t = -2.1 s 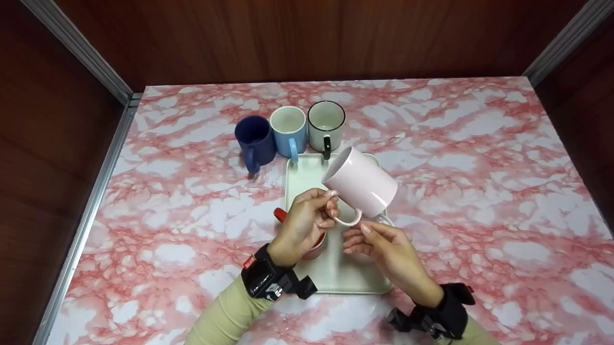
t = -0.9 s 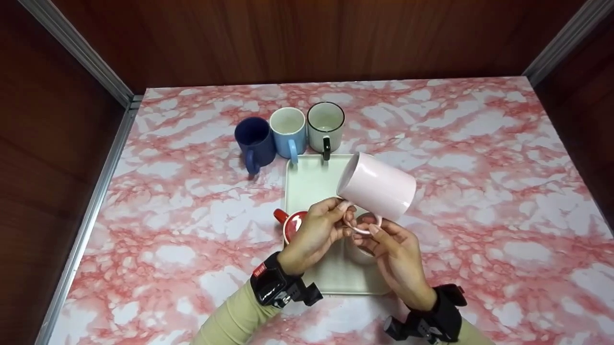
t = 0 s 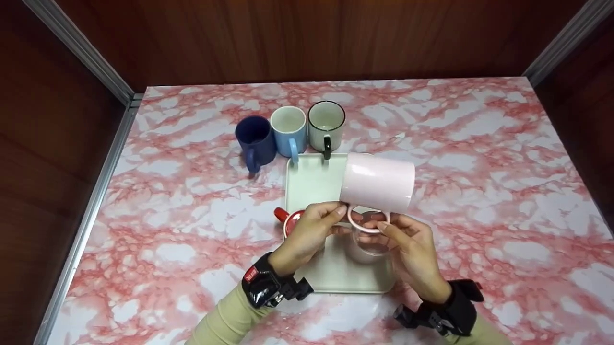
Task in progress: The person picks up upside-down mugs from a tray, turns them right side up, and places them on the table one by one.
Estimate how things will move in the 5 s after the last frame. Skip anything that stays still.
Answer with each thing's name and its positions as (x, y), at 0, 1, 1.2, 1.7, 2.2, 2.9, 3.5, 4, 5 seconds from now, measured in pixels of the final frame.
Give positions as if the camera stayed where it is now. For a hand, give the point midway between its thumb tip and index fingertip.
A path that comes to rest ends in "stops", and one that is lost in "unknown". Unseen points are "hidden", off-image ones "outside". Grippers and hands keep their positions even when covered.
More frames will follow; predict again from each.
pale pink mug: (378, 183) (414, 140) (408, 133) (389, 127) (375, 124) (368, 127) (361, 128) stops
left hand: (356, 208) (281, 189) (266, 194) (258, 203) (254, 205) (255, 209) (256, 211) (260, 212) (267, 220)
right hand: (379, 217) (426, 174) (421, 164) (398, 148) (384, 139) (376, 141) (367, 144) (380, 153) (409, 217)

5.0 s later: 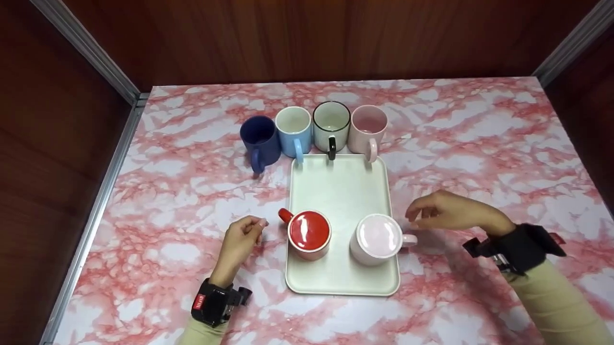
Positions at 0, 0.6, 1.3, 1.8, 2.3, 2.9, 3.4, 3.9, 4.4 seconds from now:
pale pink mug: (376, 240) (376, 240) (375, 239) (373, 237) (377, 228) (381, 202) (387, 189) (379, 195) (378, 196)
left hand: (271, 220) (273, 223) (275, 225) (277, 221) (289, 222) (326, 234) (368, 245) (376, 233) (374, 225)
right hand: (415, 220) (408, 239) (407, 241) (408, 240) (411, 236) (407, 223) (403, 218) (396, 225) (393, 226)

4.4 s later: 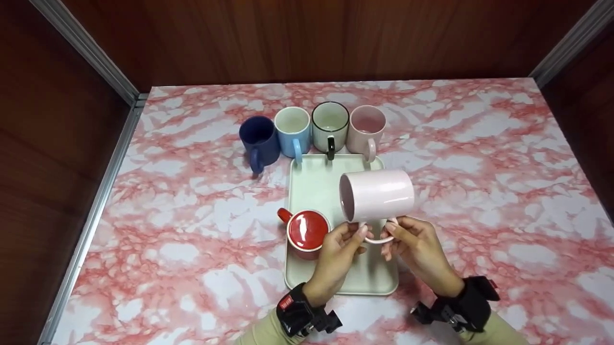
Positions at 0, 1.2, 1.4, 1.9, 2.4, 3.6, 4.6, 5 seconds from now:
pale pink mug: (377, 196) (376, 198) (377, 197) (391, 193) (394, 187) (409, 158) stops
left hand: (373, 225) (382, 227) (384, 226) (396, 218) (398, 209) (414, 177) (416, 172) (415, 172)
right hand: (391, 225) (383, 231) (380, 231) (394, 230) (429, 221) (443, 220) stops

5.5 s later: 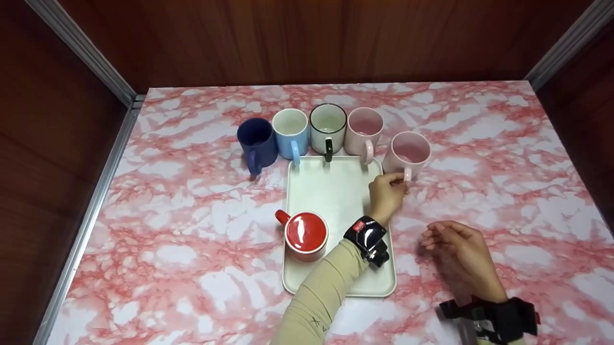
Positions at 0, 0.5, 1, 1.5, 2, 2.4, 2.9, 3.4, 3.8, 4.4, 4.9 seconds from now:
pale pink mug: (407, 156) (404, 144) (402, 133) stops
left hand: (411, 177) (411, 165) (405, 153) (406, 159) (410, 170) (422, 189) (422, 216) (394, 234) (336, 213) (291, 215) (295, 222)

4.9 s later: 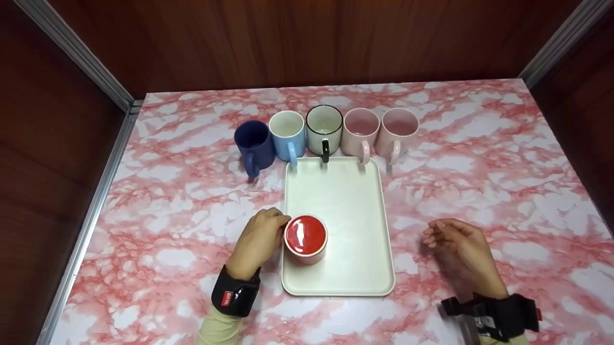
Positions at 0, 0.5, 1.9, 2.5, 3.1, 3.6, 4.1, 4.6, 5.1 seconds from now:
red mug with white interior: (306, 240) (312, 238) (325, 227) (339, 221) (346, 224) (352, 225) (359, 225) (368, 221) (401, 205)
left hand: (293, 223) (294, 237) (305, 241) (326, 243) (338, 244) (346, 249) (349, 253) (354, 242) (336, 232)
right hand: (437, 220) (435, 221) (390, 251) (352, 260) (355, 256) (360, 253) (367, 250) (380, 247) (411, 234)

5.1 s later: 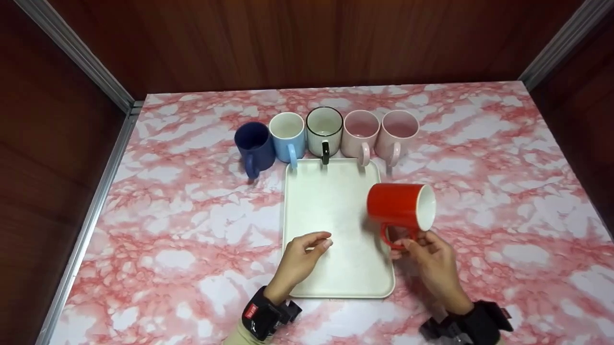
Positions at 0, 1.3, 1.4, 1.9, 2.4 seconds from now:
red mug with white interior: (401, 207) (434, 162) (435, 160) (437, 152) (435, 140)
left hand: (336, 234) (324, 238) (321, 238) (306, 239) (299, 238)
right hand: (411, 236) (442, 181) (442, 178) (442, 168) (441, 156)

